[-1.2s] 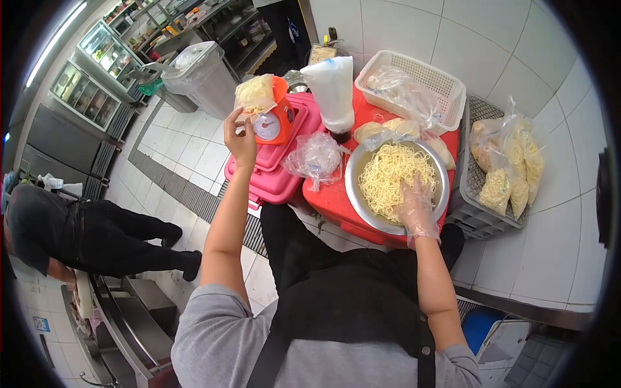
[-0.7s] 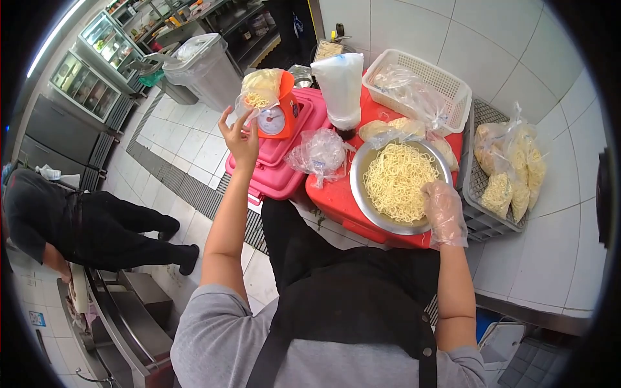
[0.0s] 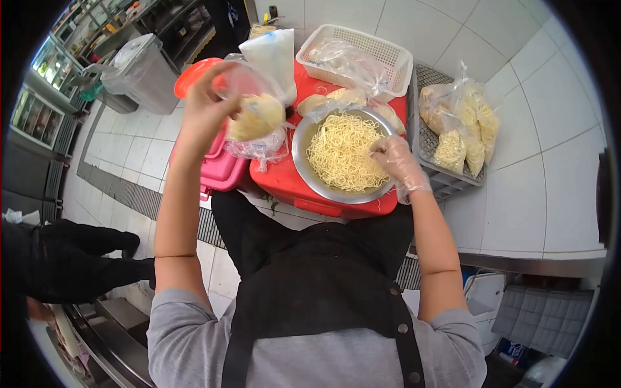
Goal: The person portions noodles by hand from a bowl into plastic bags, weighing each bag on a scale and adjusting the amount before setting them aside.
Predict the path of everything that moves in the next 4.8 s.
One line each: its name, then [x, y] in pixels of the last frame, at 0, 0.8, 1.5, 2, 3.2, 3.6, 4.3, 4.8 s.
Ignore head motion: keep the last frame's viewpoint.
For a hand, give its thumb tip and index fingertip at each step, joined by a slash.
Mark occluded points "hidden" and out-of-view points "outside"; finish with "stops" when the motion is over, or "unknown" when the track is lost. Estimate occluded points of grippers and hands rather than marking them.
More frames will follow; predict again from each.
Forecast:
clear plastic bag of noodles: [253, 110] [338, 148] [330, 150] [302, 128] [196, 78] [196, 78] [255, 88] [361, 64]
few noodle strands: [373, 152] [407, 1] hidden hidden hidden hidden hidden hidden
left hand: [238, 98]/[239, 67] [335, 156]/[337, 122] [321, 154]/[330, 127] [283, 137]/[288, 89] [190, 112]/[174, 102] [187, 113]/[178, 107] [215, 77]/[232, 42] [343, 50]/[340, 28]

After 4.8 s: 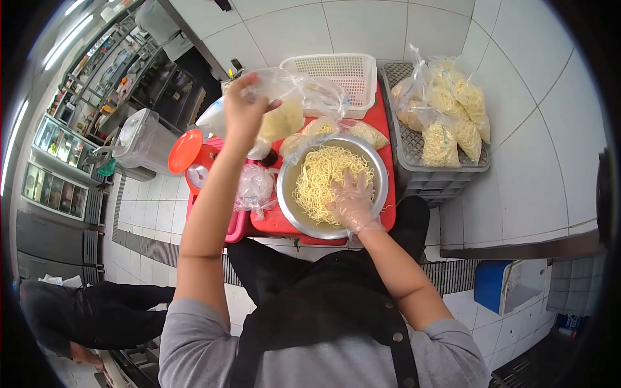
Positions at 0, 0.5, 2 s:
clear plastic bag of noodles: [278, 112] [311, 131] [252, 142]
left hand: [268, 100]/[260, 79] [306, 145]/[312, 130] [133, 94]/[146, 91]
right hand: [329, 205]/[336, 182] [330, 205]/[333, 181] [318, 121]/[307, 106]

